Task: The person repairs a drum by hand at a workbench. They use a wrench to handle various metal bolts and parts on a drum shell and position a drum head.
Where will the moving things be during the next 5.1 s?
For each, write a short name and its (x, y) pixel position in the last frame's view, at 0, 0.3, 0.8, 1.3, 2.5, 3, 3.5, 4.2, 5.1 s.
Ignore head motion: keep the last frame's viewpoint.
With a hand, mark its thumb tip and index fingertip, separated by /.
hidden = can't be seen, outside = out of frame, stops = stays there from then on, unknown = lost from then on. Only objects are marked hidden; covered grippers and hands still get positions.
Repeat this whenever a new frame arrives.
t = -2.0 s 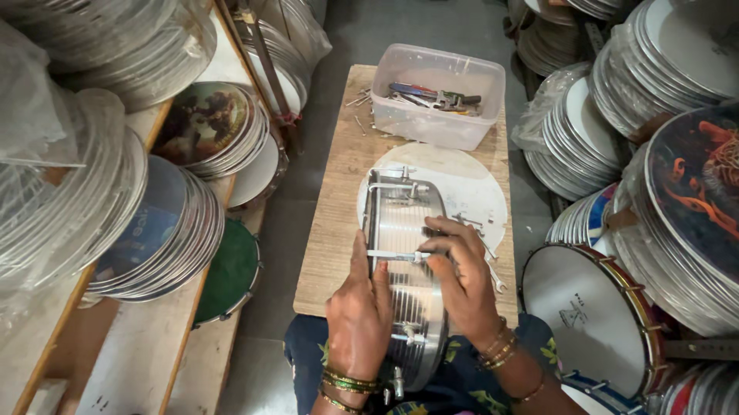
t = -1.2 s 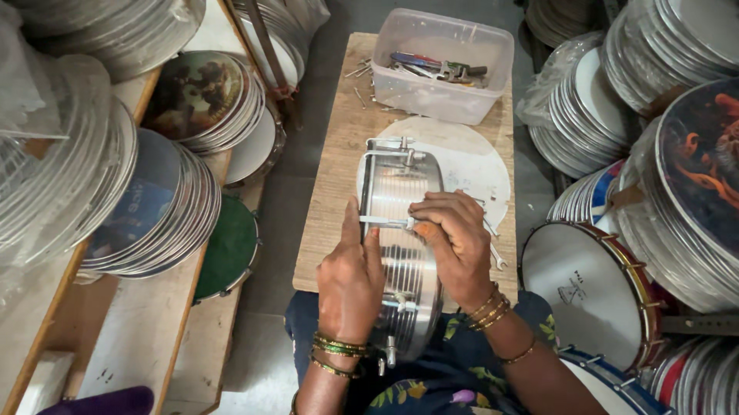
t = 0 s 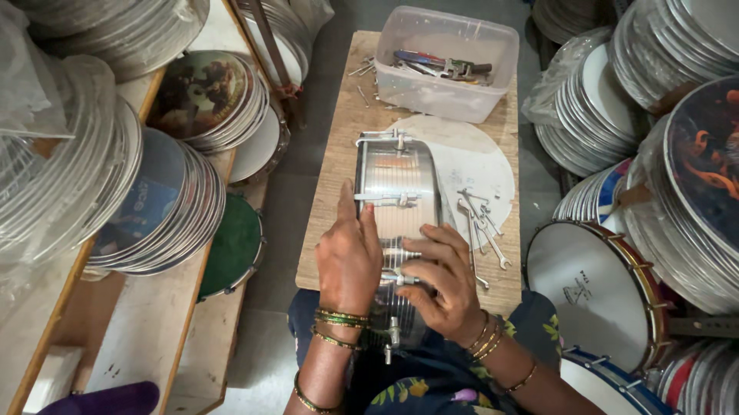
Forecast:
steel drum shell: (398, 236) (396, 234) (399, 223) (400, 244) (409, 214) (409, 209) (410, 217) (388, 246) (387, 258)
metal hook bolt: hidden hidden hidden hidden hidden hidden hidden (377, 172) (362, 226)
left hand: (369, 208)/(345, 182) (368, 208)/(344, 182) (370, 293)/(350, 261) (362, 283)/(351, 266) (380, 205)/(355, 171) (381, 194)/(353, 162) (383, 200)/(356, 163) (368, 232)/(339, 191) (363, 244)/(345, 221)
right hand: (397, 289)/(406, 265) (398, 284)/(402, 269) (412, 238)/(413, 223) (414, 218)/(417, 203) (503, 221)/(502, 218) (490, 230)/(495, 227) (508, 228)/(511, 224) (374, 182)/(370, 162) (360, 233)/(378, 201)

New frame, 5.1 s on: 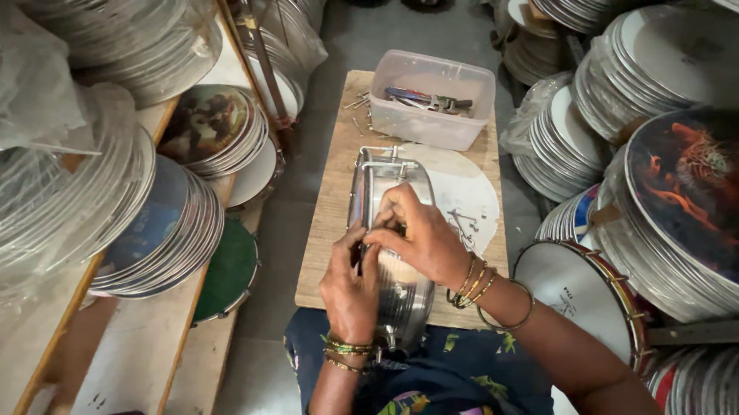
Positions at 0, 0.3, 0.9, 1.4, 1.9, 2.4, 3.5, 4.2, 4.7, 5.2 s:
steel drum shell: (395, 259) (392, 260) (392, 256) (390, 259) (385, 259) (385, 261) (393, 243) (397, 232) (407, 233) (410, 236)
metal hook bolt: (372, 231) (367, 233) (366, 240) (365, 239) (362, 237) (368, 243) (378, 244) (372, 236) stops
left hand: (373, 247)/(357, 225) (366, 251)/(357, 234) (344, 249)/(342, 239) (347, 241)/(345, 233) (339, 241)/(331, 209) (365, 262)/(327, 218) (377, 260)/(342, 224) (379, 251)/(344, 215) (378, 250)/(347, 217) (377, 237)/(350, 205)
right hand: (371, 236)/(387, 207) (377, 245)/(375, 217) (400, 258)/(416, 212) (391, 266)/(407, 215) (387, 267)/(401, 217) (387, 268)/(399, 217) (392, 250)/(400, 233) (431, 239)/(438, 207) (482, 236)/(484, 231) (483, 236)/(490, 237)

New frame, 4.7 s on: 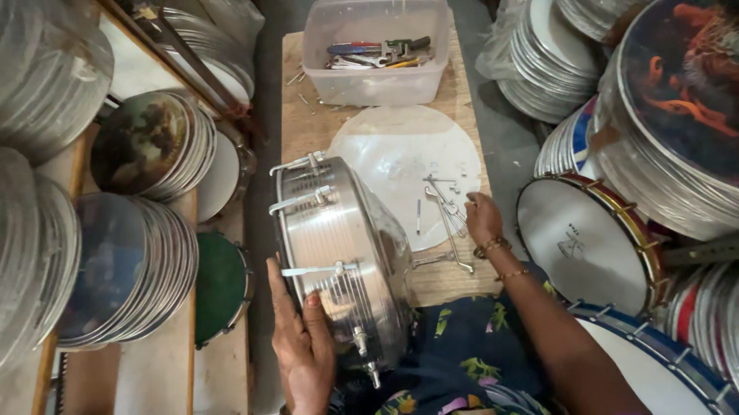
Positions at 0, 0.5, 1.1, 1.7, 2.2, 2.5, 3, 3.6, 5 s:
steel drum shell: (344, 263) (342, 274) (328, 285) (313, 303) (314, 300) (311, 301) (310, 304) (321, 299) (308, 312)
long metal nut: hidden (469, 204) (383, 247) (328, 280) (338, 268) (339, 269) (343, 267) (346, 271) (335, 279)
left hand: (310, 297)/(268, 264) (300, 288)/(262, 256) (297, 298)/(264, 272) (287, 311)/(247, 285) (289, 308)/(249, 281) (290, 311)/(246, 285) (291, 314)/(246, 288) (300, 313)/(257, 286) (289, 316)/(243, 295)
right hand: (466, 202)/(469, 195) (467, 203)/(475, 201) (384, 260)/(382, 240) (333, 289)/(323, 273) (343, 276)/(337, 260) (341, 277)/(336, 261) (344, 268)/(342, 260) (347, 279)/(346, 267) (343, 288)/(328, 273)

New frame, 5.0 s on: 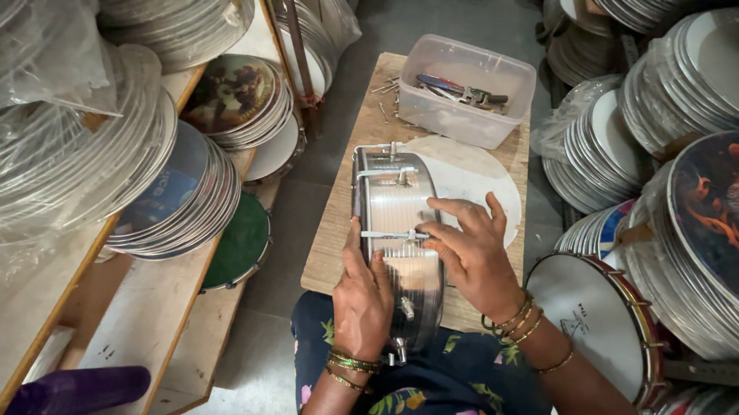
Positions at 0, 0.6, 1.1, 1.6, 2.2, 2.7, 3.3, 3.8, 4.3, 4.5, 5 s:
right hand: (430, 246)/(422, 230) (430, 242)/(430, 227) (433, 243)/(437, 228) (436, 239)/(433, 234) (433, 238)/(436, 232) (440, 238)/(435, 233) (432, 240)/(428, 234) (424, 245)/(427, 236) (429, 246)/(428, 239) stops

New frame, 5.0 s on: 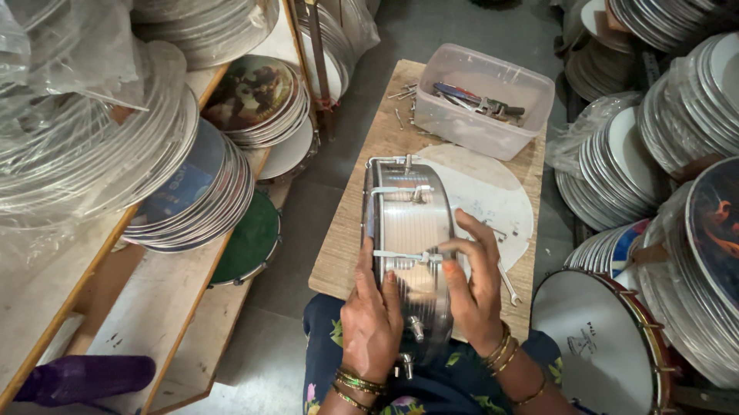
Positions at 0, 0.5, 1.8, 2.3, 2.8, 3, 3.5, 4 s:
right hand: (443, 260)/(442, 252) (440, 253)/(455, 216) (438, 270)/(439, 261) (435, 269)/(438, 257) (429, 268)/(433, 253) (428, 263)/(430, 253) stops

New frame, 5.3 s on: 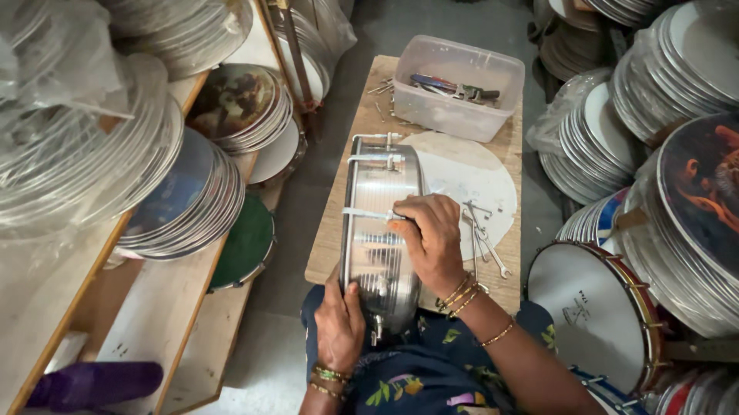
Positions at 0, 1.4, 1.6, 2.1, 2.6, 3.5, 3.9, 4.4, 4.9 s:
steel drum shell: (385, 239) (410, 225) (412, 225) (418, 217) (415, 209) (412, 221) (403, 231) (391, 241) (389, 242)
long metal nut: (400, 217) (424, 151) (426, 153) (420, 150) (420, 150) (420, 150) (420, 150) hidden hidden
metal hook bolt: hidden hidden hidden hidden (488, 243) (477, 208) (450, 156) (372, 190) (377, 203)
left hand: (351, 285)/(337, 260) (385, 206)/(367, 172) (390, 209)/(369, 173) (388, 213)/(366, 182) (390, 200)/(360, 172) (388, 213)/(363, 187) (385, 220)/(362, 183) (388, 222)/(362, 193) (384, 221)/(354, 183)
right hand: (392, 221)/(398, 213) (421, 157)/(424, 149) (423, 156)/(428, 155) (473, 174)/(469, 170) (491, 237)/(490, 234) (484, 212)/(491, 208) (452, 173)/(451, 129) (390, 202)/(358, 172) (391, 208)/(371, 168)

